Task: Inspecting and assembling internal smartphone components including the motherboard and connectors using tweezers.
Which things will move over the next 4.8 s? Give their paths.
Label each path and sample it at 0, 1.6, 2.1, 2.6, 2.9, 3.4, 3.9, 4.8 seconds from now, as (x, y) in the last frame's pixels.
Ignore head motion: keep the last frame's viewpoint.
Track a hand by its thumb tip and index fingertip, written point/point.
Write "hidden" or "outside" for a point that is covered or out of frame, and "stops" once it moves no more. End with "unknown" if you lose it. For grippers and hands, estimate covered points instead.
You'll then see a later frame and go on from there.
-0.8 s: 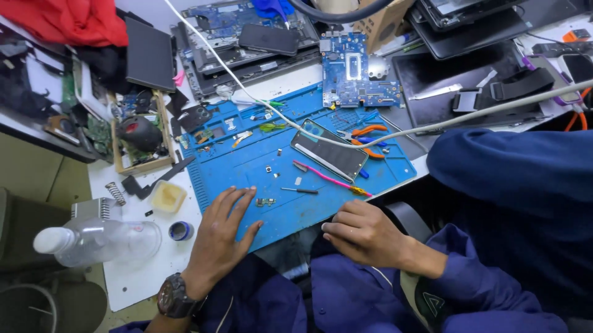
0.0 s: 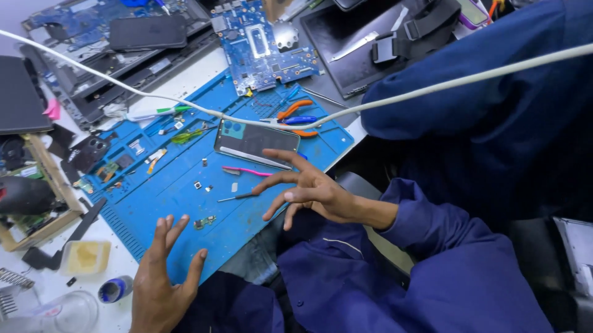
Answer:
small black-handled precision screwdriver: (238, 197) (238, 197) (238, 197) (238, 197) (238, 197) (231, 209) (236, 211) (246, 224)

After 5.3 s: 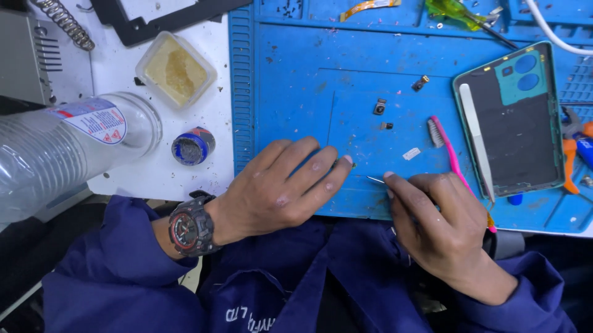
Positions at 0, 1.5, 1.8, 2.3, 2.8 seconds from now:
small black-handled precision screwdriver: (382, 181) (392, 156) (391, 157) (375, 181) (364, 171)
left hand: (343, 165)/(345, 161) (285, 178)/(294, 150) (292, 182)/(310, 152) (344, 174)/(349, 149) (334, 156)/(333, 152)
right hand: (394, 187)/(388, 174) (442, 177)/(441, 176) (446, 176)/(444, 169) (419, 193)/(404, 178) (377, 179)/(371, 163)

